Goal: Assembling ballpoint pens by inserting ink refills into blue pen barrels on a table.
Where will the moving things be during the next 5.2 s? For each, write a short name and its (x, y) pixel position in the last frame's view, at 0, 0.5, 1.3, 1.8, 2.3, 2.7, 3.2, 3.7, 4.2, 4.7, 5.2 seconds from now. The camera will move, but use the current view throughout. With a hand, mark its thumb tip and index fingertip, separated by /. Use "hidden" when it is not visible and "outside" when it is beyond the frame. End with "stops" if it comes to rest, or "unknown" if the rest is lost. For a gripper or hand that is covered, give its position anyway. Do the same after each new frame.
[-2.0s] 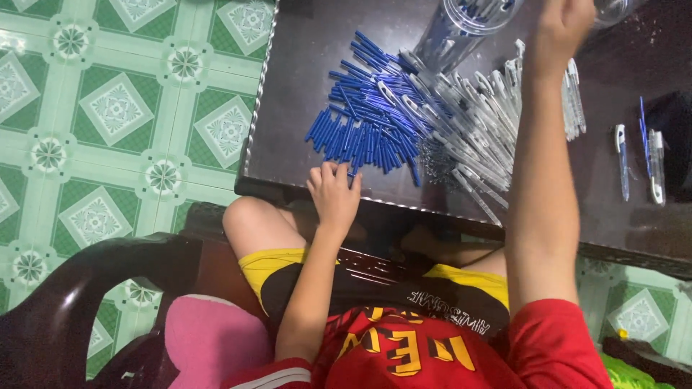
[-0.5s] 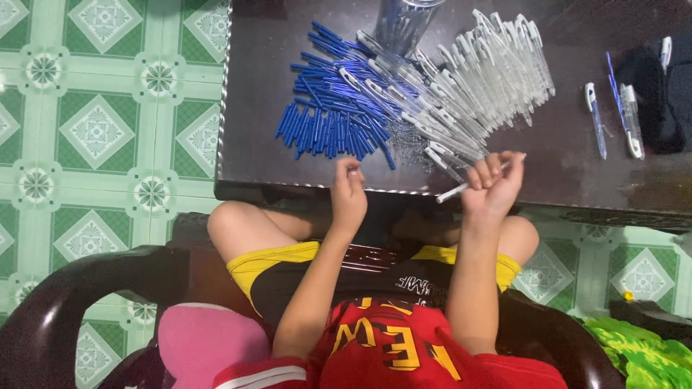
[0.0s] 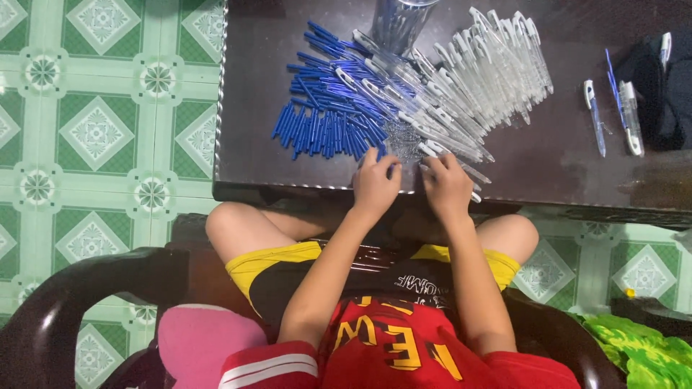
clear pen barrel with white clip: (452, 182) (455, 176) (471, 142) (386, 60) (347, 52) (329, 47) (417, 110) (408, 152) (413, 158) (425, 143) (423, 141)
thin blue ink refill: hidden hidden hidden hidden hidden hidden (308, 140) (333, 184) (342, 176) stops
left hand: (399, 168)/(397, 165) (408, 164)/(404, 164) (398, 160)/(392, 158) (333, 156)/(336, 147) (342, 154)/(344, 147) (344, 144)/(327, 129) (304, 139)/(306, 139) (322, 174)/(325, 170) (384, 155)/(382, 156) (390, 151)/(381, 151) (383, 150)/(377, 152)
right hand: (425, 171)/(427, 164) (429, 165)/(427, 162) (494, 125)/(475, 114) (389, 80)/(389, 68) (364, 60)/(365, 67) (345, 67)/(342, 71) (414, 125)/(406, 132) (409, 160)/(414, 155) (417, 168)/(415, 156) (425, 151)/(426, 136) (425, 153)/(424, 138)

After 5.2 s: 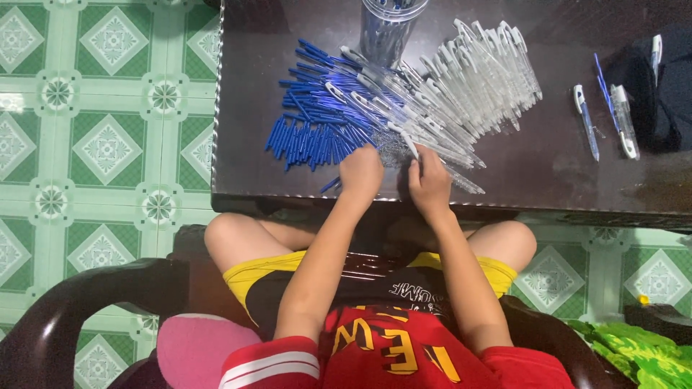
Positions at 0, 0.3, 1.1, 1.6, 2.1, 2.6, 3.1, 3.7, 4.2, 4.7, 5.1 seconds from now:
clear pen barrel with white clip: (413, 149) (413, 145) (381, 113) (380, 114) (373, 121) (363, 126) (365, 125) (362, 144) (354, 140) (371, 158) (355, 194)
thin blue ink refill: (335, 183) (334, 182) (346, 101) (335, 96) (324, 90) (317, 95) (327, 94) (328, 110) (343, 126) hidden hidden
short blue plastic tube: (336, 181) (336, 181) (336, 181) (336, 181) (336, 181) (336, 181) (336, 181) (336, 181) (336, 181) (336, 187) (316, 185)
left hand: (375, 159)/(370, 161) (377, 154)/(373, 157) (367, 95)/(370, 94) (372, 101)/(374, 99) (314, 89)/(321, 71) (307, 90)/(312, 74) (321, 91)/(333, 81) (328, 98)/(330, 95) (351, 134)/(347, 128) (331, 192)/(330, 190) (308, 190)/(311, 186)
right hand: (416, 161)/(414, 147) (413, 155)/(412, 140) (381, 118)/(371, 105) (377, 119)/(368, 106) (375, 125)/(363, 113) (365, 130)/(352, 120) (365, 128)/(352, 118) (363, 143)/(351, 130) (358, 137)/(349, 130) (371, 141)/(367, 138) (355, 191)/(346, 189)

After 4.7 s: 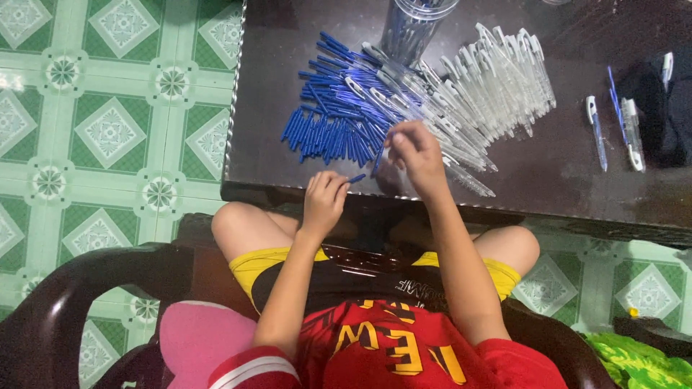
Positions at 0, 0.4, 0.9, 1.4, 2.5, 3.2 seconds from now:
clear pen barrel with white clip: (394, 151) (378, 185) (378, 158) (383, 141) (396, 133) (393, 137)
short blue plastic tube: (354, 179) (340, 174) (379, 142) (384, 128) stops
left hand: (348, 183)/(348, 182) (333, 178)/(336, 174) (379, 144)/(375, 140) (384, 120)/(390, 117) (376, 132)/(392, 124) (375, 137)/(392, 119)
right hand: (395, 134)/(390, 132) (378, 181)/(370, 179) (381, 155)/(373, 152) (387, 137)/(382, 137) (400, 131)/(391, 131) (397, 141)/(390, 139)

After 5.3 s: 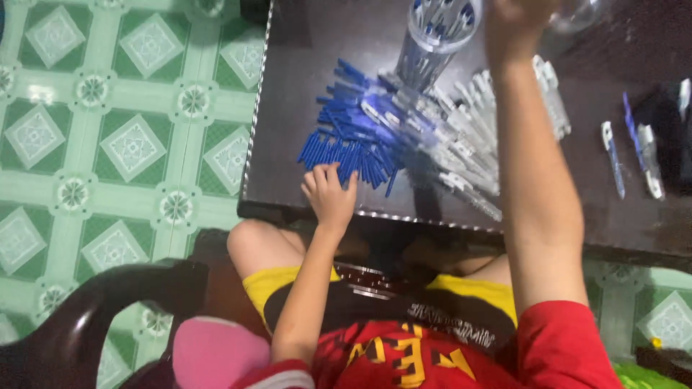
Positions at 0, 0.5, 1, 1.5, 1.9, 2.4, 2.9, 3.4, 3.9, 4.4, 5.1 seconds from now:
clear pen barrel with white clip: hidden hidden hidden (381, 202) (386, 190) (416, 195) (437, 180) (420, 195) (363, 168) (329, 169) (364, 172)
left hand: (354, 172)/(337, 164) (354, 176)/(346, 172) (352, 175)/(345, 177) (367, 196)/(382, 186) (380, 186)/(384, 185) (429, 195)/(423, 193) (433, 172)/(442, 174) (426, 200)/(427, 188) (366, 169)/(362, 157) (333, 170)/(331, 160) (369, 174)/(369, 163)
right hand: outside (479, 107)/(487, 103) (474, 125)/(482, 125) (384, 228)/(388, 219) (444, 214)/(457, 205) (444, 202)/(451, 204) (449, 180)/(451, 178) (436, 190)/(431, 192) (402, 133)/(400, 124) (381, 131)/(380, 126) (432, 131)/(435, 128)

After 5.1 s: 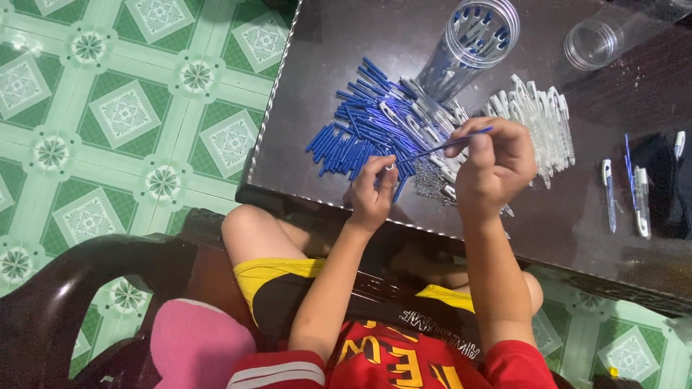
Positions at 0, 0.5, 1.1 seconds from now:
clear pen barrel with white clip: (388, 168) (382, 174) (378, 177)
thin blue ink refill: (443, 146) (410, 154) (417, 148)
left hand: (393, 170)/(394, 159) (384, 177)/(387, 166) (384, 184)/(382, 169)
right hand: (480, 134)/(479, 133) (423, 142)/(424, 143) (443, 132)/(446, 130)

